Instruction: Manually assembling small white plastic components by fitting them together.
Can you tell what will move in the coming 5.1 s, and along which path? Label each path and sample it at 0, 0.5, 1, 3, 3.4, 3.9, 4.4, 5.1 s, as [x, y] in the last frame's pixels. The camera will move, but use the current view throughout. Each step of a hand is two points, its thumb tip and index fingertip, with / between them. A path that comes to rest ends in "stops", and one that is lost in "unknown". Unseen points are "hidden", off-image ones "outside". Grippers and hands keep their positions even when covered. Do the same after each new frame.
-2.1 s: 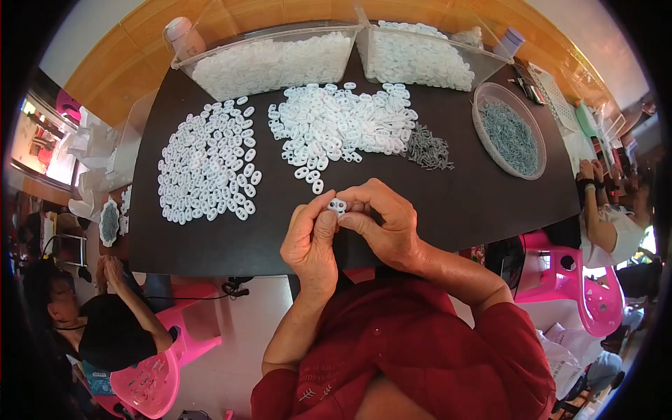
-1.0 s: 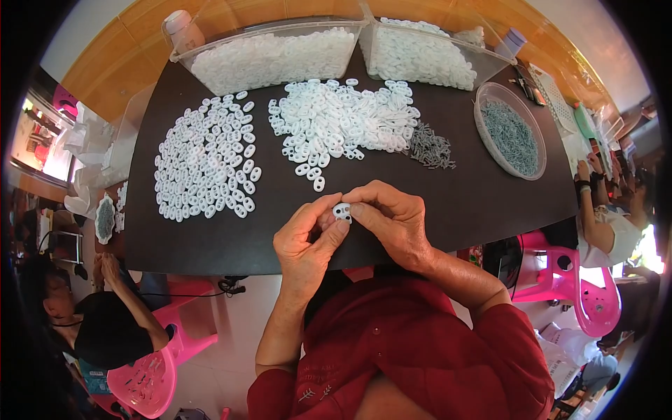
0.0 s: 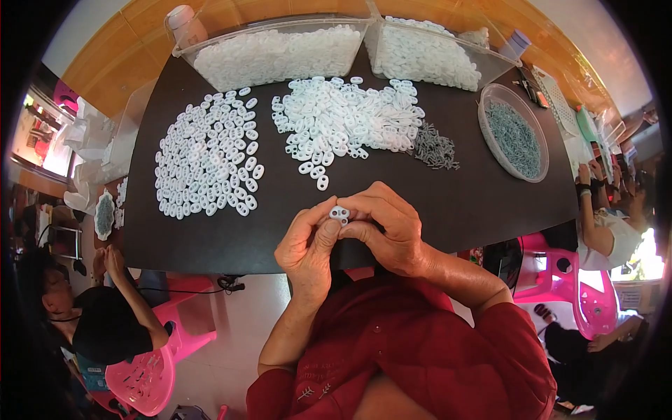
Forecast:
small white plastic insert: hidden hidden hidden hidden hidden [354, 184] [338, 203] [325, 202]
white oval two-hole plastic shell: [322, 183] [322, 183] [322, 183] [322, 183] [322, 183] [322, 183] [322, 183] [346, 185]
right hand: [346, 225]/[342, 203] [344, 223]/[345, 202] [347, 221]/[349, 201] [394, 139]/[385, 133] [372, 165]/[375, 162] [367, 187]/[370, 188] [359, 202]/[358, 204] [361, 189]/[353, 180]

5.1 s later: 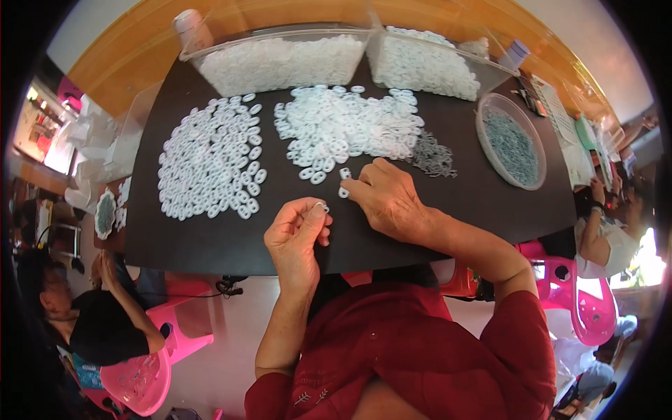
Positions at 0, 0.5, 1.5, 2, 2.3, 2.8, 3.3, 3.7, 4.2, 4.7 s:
small white plastic insert: [322, 207] [349, 209] [349, 213] [349, 214] [350, 214] [361, 188] [365, 174] [361, 170] [357, 203] [354, 209]
small grey pin: hidden hidden hidden hidden hidden [367, 187] [381, 180] [393, 177] [365, 205] [359, 208]
left hand: [318, 206]/[321, 205] [346, 207]/[347, 208] [348, 213]/[349, 212] [347, 215]/[348, 211] [349, 213]/[349, 212] [360, 189]/[359, 187] [365, 179]/[361, 177] [361, 174]/[361, 172] [359, 204]/[360, 202] [357, 212]/[357, 210]
right hand: [358, 195]/[350, 187] [435, 179]/[434, 172] [416, 179]/[413, 171] [395, 173]/[398, 173] [395, 167]/[395, 165] [374, 194]/[371, 181] [387, 183]/[390, 168] [398, 182]/[401, 168] [374, 208]/[373, 192] [365, 214]/[364, 200]

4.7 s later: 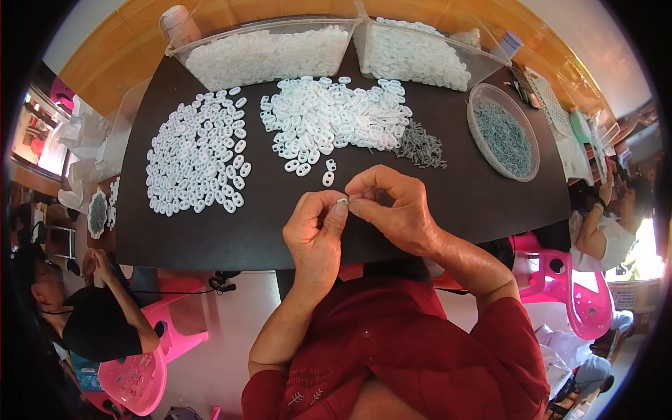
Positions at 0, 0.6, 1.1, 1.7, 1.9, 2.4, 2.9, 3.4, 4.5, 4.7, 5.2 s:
small white plastic insert: [342, 201] [318, 205] [315, 201] [322, 199] [320, 198] [329, 204] [329, 206] [332, 206] [339, 199] [342, 199] [336, 200]
white oval two-hole plastic shell: [328, 178] [328, 178] [327, 189] [338, 196] [342, 195] [342, 193] [341, 192] [333, 200] [337, 194] [340, 195] [334, 194]
small grey pin: [348, 199] [328, 203] [323, 200] [329, 199] [330, 197] [336, 201] [335, 202] hidden hidden hidden hidden
left hand: [346, 203]/[346, 202] [321, 205]/[323, 202] [313, 202]/[316, 199] [320, 198]/[322, 195] [320, 199]/[322, 194] [330, 205]/[326, 197] [330, 207]/[326, 198] [331, 205]/[326, 195] [328, 197]/[327, 181] stops
right hand: [354, 206]/[353, 191] [354, 181]/[346, 172] [341, 190]/[336, 184] [343, 202]/[334, 192] [347, 198]/[339, 191] [350, 193]/[341, 186] [349, 192]/[341, 188] [343, 199]/[335, 193] [346, 204]/[341, 181] stops

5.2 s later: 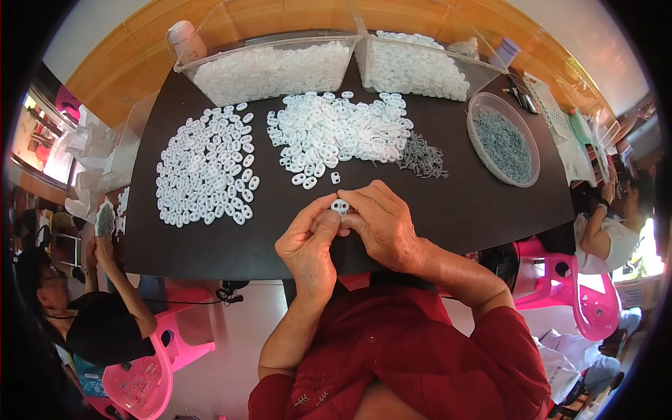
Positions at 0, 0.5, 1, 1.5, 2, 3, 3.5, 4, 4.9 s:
small white plastic insert: [341, 211] [342, 215] [338, 224] [336, 226] [336, 231] [336, 233] hidden hidden hidden
small white plastic insert: [336, 177] [336, 177] [336, 177] [336, 177] [336, 177] [336, 177] [336, 177] [339, 177] [343, 201]
white oval two-hole plastic shell: [339, 206] [340, 210] [336, 218] [333, 219] [334, 227] [335, 230] [360, 191] hidden hidden
left hand: [331, 212]/[332, 196] [333, 214]/[333, 199] [327, 220]/[327, 206] [326, 223]/[326, 206] [325, 230]/[328, 216] [323, 238]/[328, 221] [314, 225]/[310, 204] [327, 181]/[331, 171] [349, 204]/[352, 206]
right hand: [350, 215]/[345, 191] [346, 222]/[344, 198] [337, 232]/[339, 206] [336, 235]/[339, 209] [337, 240]/[339, 223] [336, 233]/[340, 222] [377, 187]/[375, 184] [442, 60]/[442, 50] [358, 211]/[358, 212]

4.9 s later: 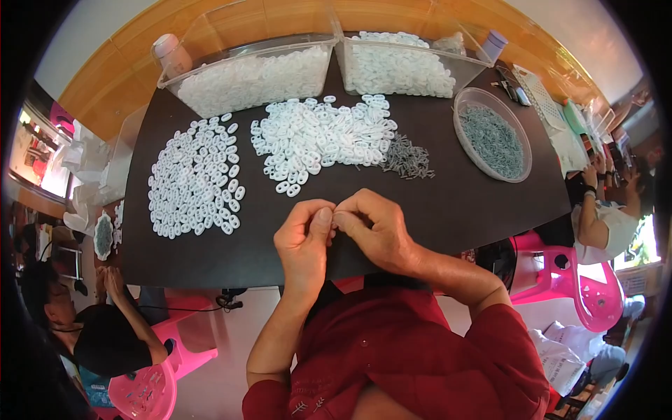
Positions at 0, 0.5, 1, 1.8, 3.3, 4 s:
small white plastic insert: [324, 209] [326, 224] [318, 223] [321, 227] [321, 230] [295, 223]
small grey pin: hidden hidden hidden [331, 226] [331, 224] [309, 217]
left hand: [331, 211]/[335, 212] [320, 219]/[325, 221] [320, 221]/[325, 220] [328, 226]/[330, 222] [329, 226]/[333, 225] [302, 220]/[304, 215]
right hand: [341, 217]/[341, 218] [366, 173]/[369, 169] [358, 184]/[361, 182] [339, 227]/[338, 220] [332, 222]/[335, 213] [327, 175]/[309, 168]

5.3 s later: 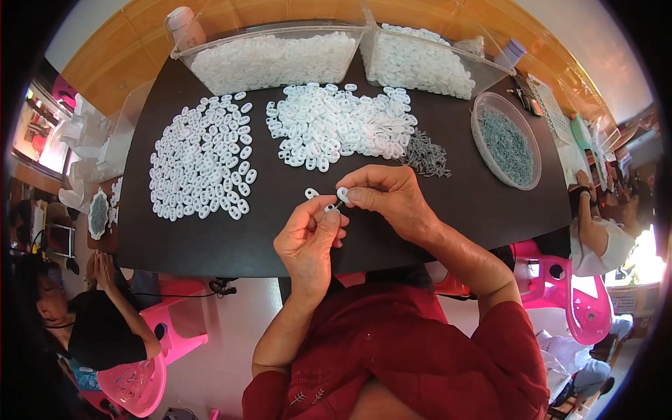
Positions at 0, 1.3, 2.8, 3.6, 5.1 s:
white oval two-hole plastic shell: [344, 195] [333, 203] [334, 202] [331, 215] [410, 127]
left hand: [335, 210]/[332, 197] [335, 211]/[326, 191] [322, 204]/[323, 192] [322, 219]/[323, 204] [294, 212]/[292, 197]
right hand: [350, 194]/[342, 190] [344, 202]/[334, 196] [341, 214]/[339, 190] [334, 226]/[337, 204] [410, 137]/[411, 130]

